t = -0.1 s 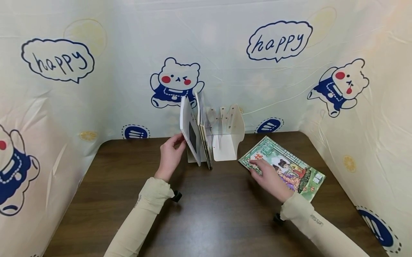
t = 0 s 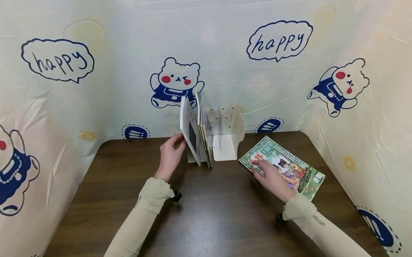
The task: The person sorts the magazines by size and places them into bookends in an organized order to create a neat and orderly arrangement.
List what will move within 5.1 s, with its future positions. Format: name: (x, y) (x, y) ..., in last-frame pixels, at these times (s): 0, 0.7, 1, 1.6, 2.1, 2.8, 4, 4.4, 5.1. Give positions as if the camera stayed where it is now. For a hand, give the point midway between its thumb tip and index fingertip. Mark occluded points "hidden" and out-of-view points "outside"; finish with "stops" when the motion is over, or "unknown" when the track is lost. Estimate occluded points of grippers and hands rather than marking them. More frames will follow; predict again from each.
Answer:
green illustrated magazine: (282, 172) (282, 172) (282, 172) (282, 171) (283, 171) (287, 169) (294, 165) (297, 161) (289, 140)
right hand: (247, 166) (258, 173) (259, 176) (260, 181) (264, 180) (271, 175) (281, 172) (288, 165) (296, 156)

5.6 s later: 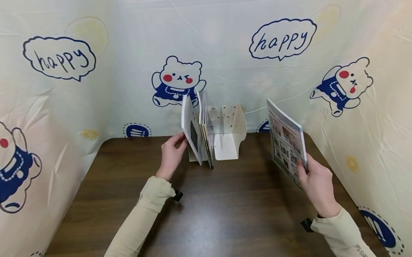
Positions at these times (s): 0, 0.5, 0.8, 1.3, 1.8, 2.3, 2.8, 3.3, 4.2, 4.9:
green illustrated magazine: (286, 143) (290, 142) (296, 139) (295, 142) (298, 144) (294, 144) (280, 144) (268, 140) (250, 136) (253, 126)
right hand: (294, 158) (298, 155) (303, 154) (304, 157) (307, 159) (303, 161) (290, 162) (278, 155) (262, 148) (260, 136)

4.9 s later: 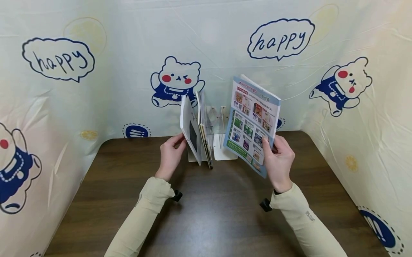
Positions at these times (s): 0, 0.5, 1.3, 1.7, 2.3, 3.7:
green illustrated magazine: (251, 126) (241, 120) (232, 125) (231, 126) (228, 125) (225, 126)
right hand: (258, 136) (244, 131) (229, 137) (226, 141) (220, 143) (221, 146)

